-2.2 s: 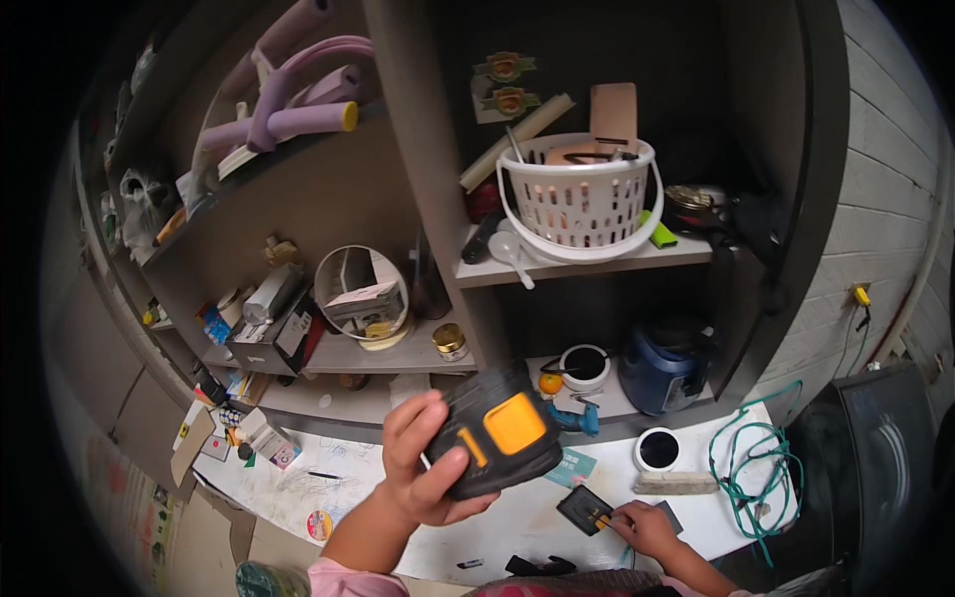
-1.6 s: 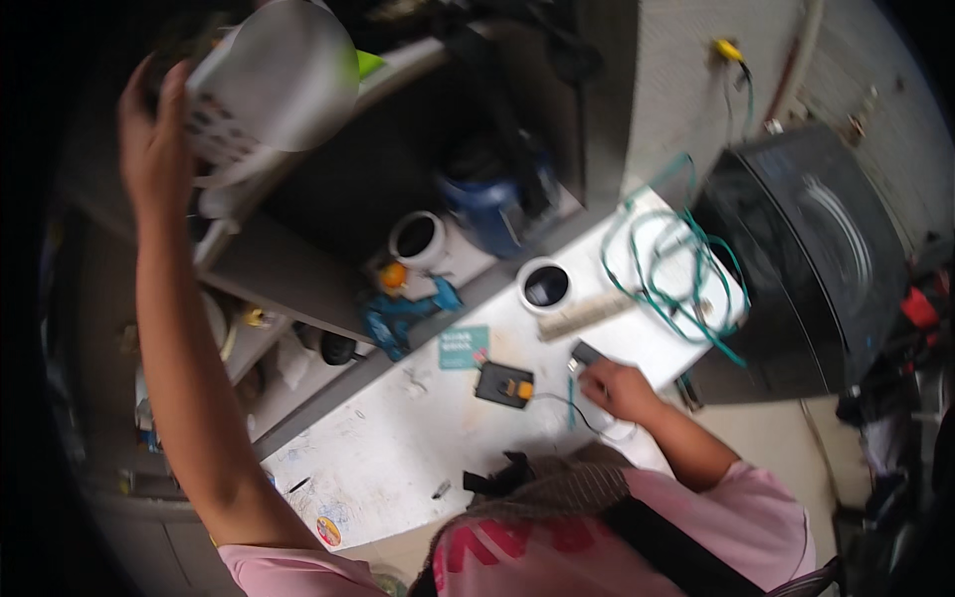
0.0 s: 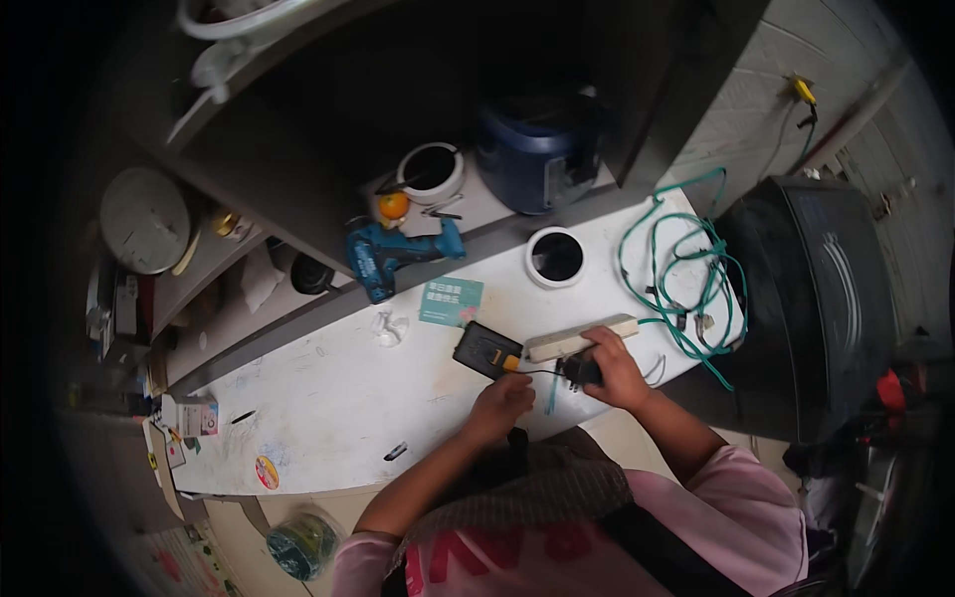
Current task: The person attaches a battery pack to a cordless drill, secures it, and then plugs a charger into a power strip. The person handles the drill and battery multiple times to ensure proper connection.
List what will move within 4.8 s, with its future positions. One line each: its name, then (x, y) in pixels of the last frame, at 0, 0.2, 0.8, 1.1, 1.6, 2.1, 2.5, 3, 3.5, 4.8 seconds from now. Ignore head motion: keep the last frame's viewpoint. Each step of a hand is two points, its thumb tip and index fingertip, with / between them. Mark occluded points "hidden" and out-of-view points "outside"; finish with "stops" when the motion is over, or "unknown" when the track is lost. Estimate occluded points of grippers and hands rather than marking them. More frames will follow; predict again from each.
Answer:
black charger adapter with cord: (582, 369) (583, 391) (651, 333) (634, 323) (629, 322) (633, 334) (623, 343) (615, 365) (621, 395) (564, 332)
white power strip with green cord: (579, 340) (597, 357) (580, 380) (563, 390) (551, 369) (565, 370) (568, 361) (573, 362) (575, 367) (541, 322)
left hand: (525, 396)/(525, 383) (540, 378)/(533, 370) (554, 377)/(556, 351) (543, 358)/(558, 335) (534, 344)/(536, 326) (550, 360)/(549, 332) (548, 376)/(553, 330) (542, 381)/(539, 354) (543, 379)/(538, 352) (526, 364)/(503, 338)
right hand: (590, 382)/(592, 355) (593, 403)/(593, 383) (648, 339)/(650, 298) (627, 355)/(633, 312) (622, 357)/(620, 309) (627, 365)/(626, 316) (626, 370)/(618, 325) (618, 384)/(611, 345) (614, 424)/(610, 388) (558, 352)/(567, 296)

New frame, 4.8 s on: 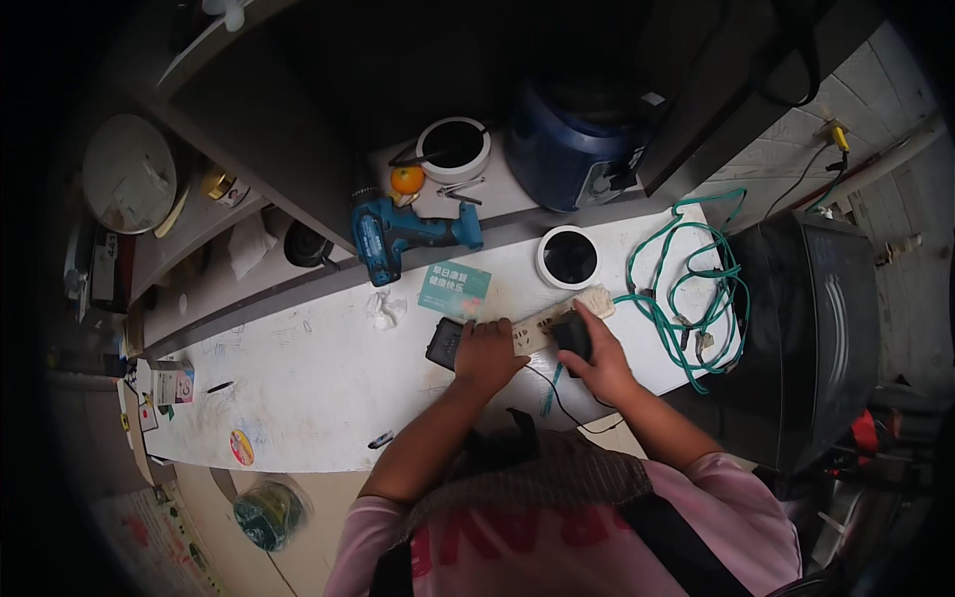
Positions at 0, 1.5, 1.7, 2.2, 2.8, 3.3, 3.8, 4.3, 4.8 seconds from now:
black charger adapter with cord: (571, 337) (533, 334) (534, 339) (526, 302) (560, 356) (560, 371) (566, 357) (551, 320) (545, 297)
white power strip with green cord: (549, 324) (561, 313) (559, 316) (531, 327) (556, 342) (570, 334) (569, 333) (537, 338) (545, 320)
left hand: (523, 361)/(503, 333) (522, 355)/(503, 329) (524, 355)/(504, 331) (452, 360)/(428, 333) (526, 393)/(516, 364) (531, 382)/(523, 346) (532, 374)/(524, 339) (450, 428)/(436, 408) (455, 429)/(445, 409)
right hand: (561, 356)/(579, 301) (534, 324)/(536, 305) (537, 327)/(537, 304) (516, 299)/(517, 260) (563, 386)/(563, 356) (531, 315)/(532, 308) (534, 311)/(537, 311) (529, 291)/(529, 285) (575, 330)/(558, 286)

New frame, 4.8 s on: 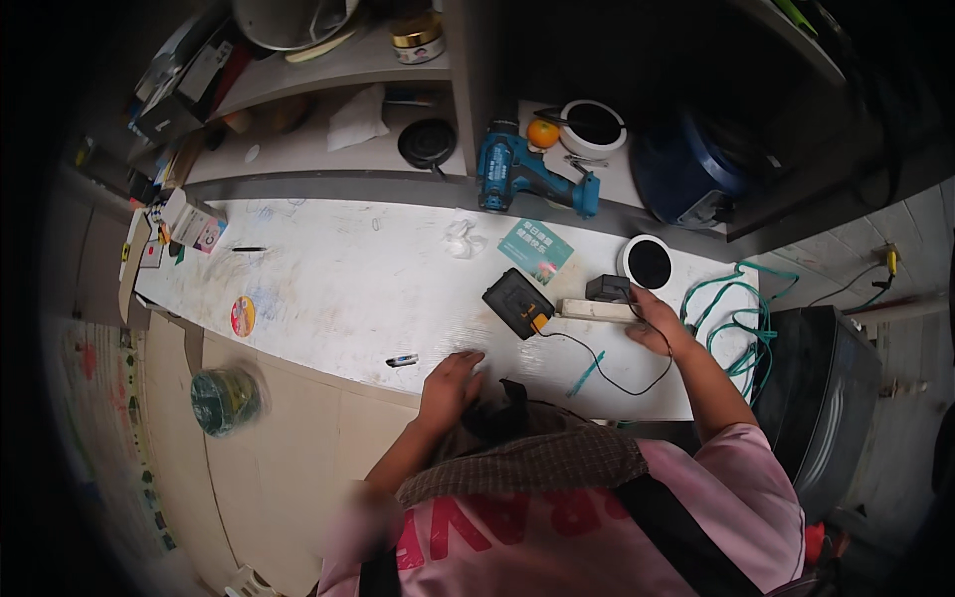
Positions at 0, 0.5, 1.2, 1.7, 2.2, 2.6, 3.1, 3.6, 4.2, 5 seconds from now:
black charger adapter with cord: (609, 290) (625, 324) (600, 330) (599, 261) (563, 232) (562, 231) (565, 229) (547, 244) (542, 241) hidden
white power strip with green cord: (600, 310) (589, 357) (574, 378) (574, 279) (539, 249) (536, 249) (540, 246) (528, 265) stops
left hand: (479, 378)/(479, 355) (526, 373)/(530, 319) (550, 395)/(559, 319) (456, 360)/(433, 333) (441, 412)/(426, 393) (449, 401)/(437, 382) (450, 395)/(439, 381) (446, 407)/(436, 391) (408, 455)/(396, 450) (426, 550)/(423, 551)
right hand: (623, 329)/(625, 284) (602, 362)/(619, 313) (579, 386)/(572, 333) (589, 295)/(597, 262) (565, 263)/(579, 249) (555, 263)/(575, 240) (563, 268)/(576, 233) (562, 288)/(571, 246) (683, 247)/(692, 233) (369, 422)/(361, 413)

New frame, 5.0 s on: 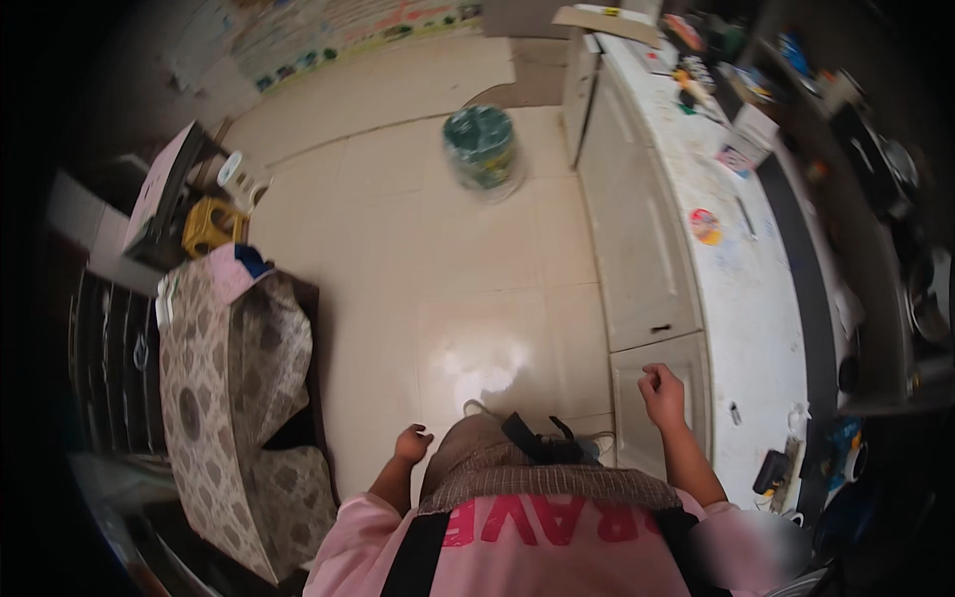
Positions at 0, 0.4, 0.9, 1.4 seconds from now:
left hand: (431, 437)/(421, 429) (353, 440)/(350, 443) (354, 362)/(352, 369) (274, 329)/(266, 342)
right hand: (642, 381)/(646, 370) (619, 405)/(627, 395) (563, 241)/(569, 238) (394, 159)/(395, 154)

